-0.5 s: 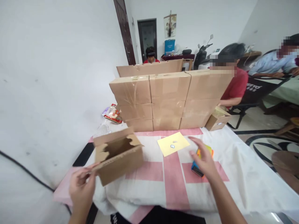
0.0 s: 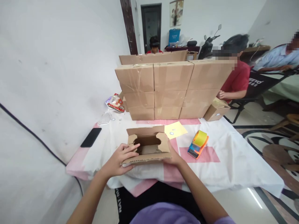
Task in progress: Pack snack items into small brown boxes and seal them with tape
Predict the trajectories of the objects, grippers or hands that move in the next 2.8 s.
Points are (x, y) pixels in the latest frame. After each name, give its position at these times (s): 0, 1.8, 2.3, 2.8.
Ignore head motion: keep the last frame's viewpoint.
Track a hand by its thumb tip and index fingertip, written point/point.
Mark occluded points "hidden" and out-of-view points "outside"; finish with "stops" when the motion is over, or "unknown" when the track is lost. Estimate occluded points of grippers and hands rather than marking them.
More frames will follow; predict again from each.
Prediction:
small brown cardboard box: (149, 148) (150, 142) (140, 140) (150, 145)
right hand: (160, 161)/(166, 135) (158, 155)/(163, 140) (156, 162)/(165, 135) (157, 163)/(167, 136)

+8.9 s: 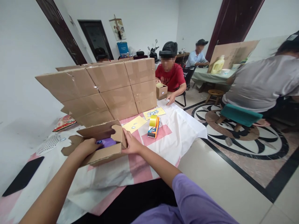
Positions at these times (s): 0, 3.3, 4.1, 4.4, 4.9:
left hand: (104, 141)/(96, 144) (82, 146)/(80, 140) (85, 150)/(82, 140) (83, 142)/(75, 135) (91, 138)/(93, 130)
right hand: (118, 154)/(123, 127) (117, 155)/(123, 126) (119, 151)/(117, 137) (117, 149)/(119, 141) (124, 151)/(123, 134)

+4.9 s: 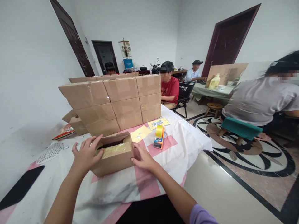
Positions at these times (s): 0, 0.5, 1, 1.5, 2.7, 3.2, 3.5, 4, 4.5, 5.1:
orange and blue tape dispenser with yellow tape: (159, 137) (159, 137) (160, 137) (158, 139) hidden (152, 156) (151, 157) (152, 161) (154, 162) (153, 164)
left hand: (101, 147)/(102, 138) (111, 159)/(108, 149) (112, 160)/(108, 149) (113, 159)/(106, 148) (146, 172)/(145, 184) (145, 176)/(141, 192) (146, 177)/(142, 190) (147, 179)/(146, 188) (147, 180)/(145, 192) (144, 182)/(146, 190)
right hand: (132, 161)/(132, 143) (147, 147)/(147, 141) (159, 135)/(161, 134) (157, 134)/(157, 136) unknown

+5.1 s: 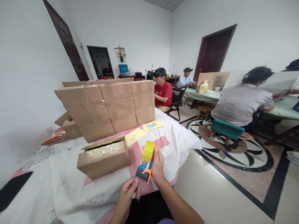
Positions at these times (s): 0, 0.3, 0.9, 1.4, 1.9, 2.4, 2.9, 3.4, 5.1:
orange and blue tape dispenser with yellow tape: (146, 162) (146, 162) (146, 163) (145, 163) (146, 164) (147, 161) (150, 137) (151, 140) (151, 140)
strip of clear tape: hidden hidden hidden hidden hidden (134, 178) (111, 175) (106, 173) (85, 153)
left hand: (137, 178)/(140, 186) (140, 180)/(139, 190) (142, 181)/(140, 190) (140, 181)/(139, 191) (141, 183)/(141, 194) (136, 182)/(136, 186) (113, 179)/(114, 175) (109, 174)/(110, 172) (82, 160)/(80, 146)
right hand: (156, 148)/(151, 151) (155, 149)/(150, 154) (155, 150)/(151, 154) (154, 150)/(150, 155) (155, 150)/(151, 153) (155, 146)/(153, 151) (154, 130)/(152, 135) (152, 140)/(151, 138) (90, 149)/(91, 151)

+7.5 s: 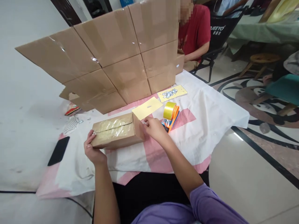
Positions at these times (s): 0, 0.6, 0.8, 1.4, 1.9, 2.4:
small white label sticker: (144, 123) (140, 125) (140, 128) (139, 126) stops
right hand: (145, 124)/(144, 125) (142, 127)/(139, 128) (142, 130)/(139, 130) (143, 137)/(137, 124) (144, 137)/(136, 135) (140, 139)/(135, 126)

